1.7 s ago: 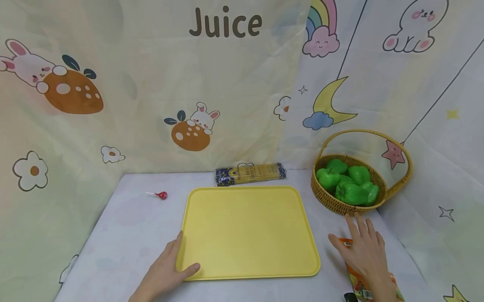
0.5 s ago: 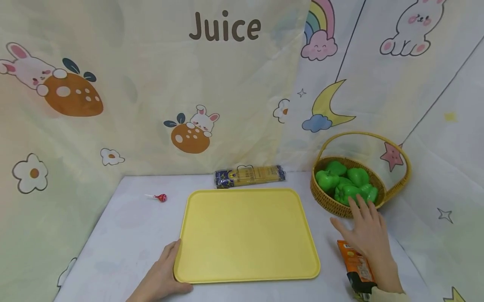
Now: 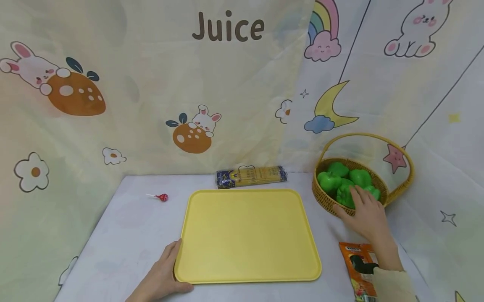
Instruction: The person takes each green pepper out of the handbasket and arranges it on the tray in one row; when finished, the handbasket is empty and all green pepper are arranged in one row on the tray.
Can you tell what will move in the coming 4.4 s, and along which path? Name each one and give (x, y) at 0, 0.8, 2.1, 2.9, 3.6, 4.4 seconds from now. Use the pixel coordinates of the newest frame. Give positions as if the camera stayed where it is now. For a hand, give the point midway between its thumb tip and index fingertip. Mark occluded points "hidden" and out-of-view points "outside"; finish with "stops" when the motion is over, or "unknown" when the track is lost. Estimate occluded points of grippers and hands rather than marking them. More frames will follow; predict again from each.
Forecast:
green bell pepper: (346, 195) (348, 193) (350, 192) (342, 188) (301, 199) (273, 218)
right hand: (346, 197) (347, 189) (351, 190) (339, 185) (302, 197) (275, 212)

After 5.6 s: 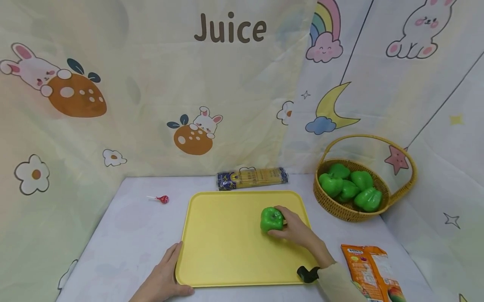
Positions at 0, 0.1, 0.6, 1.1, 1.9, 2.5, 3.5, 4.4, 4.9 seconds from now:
green bell pepper: (272, 220) (270, 220) (256, 220) (227, 219) (203, 222) (192, 222) stops
right hand: (271, 222) (269, 222) (256, 222) (226, 222) (203, 225) (190, 225) (187, 224) (200, 218) (219, 212)

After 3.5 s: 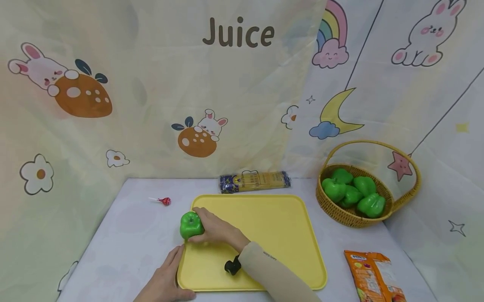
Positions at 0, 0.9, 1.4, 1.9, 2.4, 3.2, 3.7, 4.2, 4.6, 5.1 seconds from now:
right hand: (190, 226) (203, 221) (222, 215) (258, 209) (293, 207) (338, 186) stops

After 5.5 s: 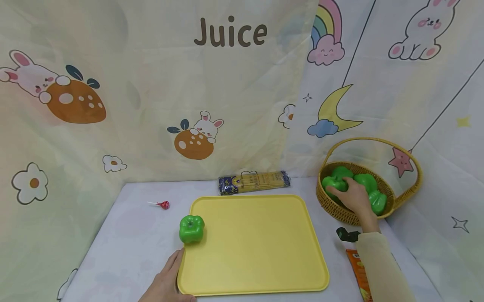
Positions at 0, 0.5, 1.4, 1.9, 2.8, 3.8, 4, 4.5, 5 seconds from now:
green bell pepper: (334, 186) (337, 181) (311, 184) (296, 194) (259, 225) (251, 229) (251, 230) (245, 230) (236, 230)
right hand: (339, 183) (342, 177) (316, 182) (299, 193) (261, 227) (253, 232) (252, 233) (248, 231) (238, 232)

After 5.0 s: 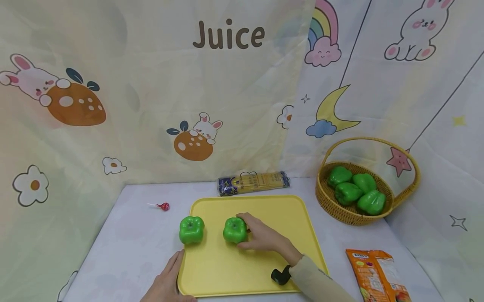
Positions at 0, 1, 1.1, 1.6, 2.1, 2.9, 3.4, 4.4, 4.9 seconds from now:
green bell pepper: (235, 230) (225, 229) (224, 229) (221, 230) (219, 230) (216, 231) stops
right hand: (238, 233) (227, 231) (227, 231) (224, 231) (222, 232) (218, 233) stops

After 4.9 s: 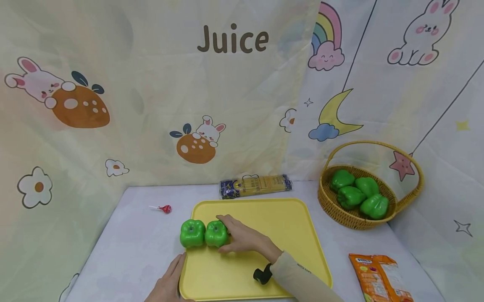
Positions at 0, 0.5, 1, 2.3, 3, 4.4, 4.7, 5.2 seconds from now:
right hand: (218, 235) (222, 235) (235, 232) (292, 197) (330, 189) (366, 197) (367, 198) (373, 204)

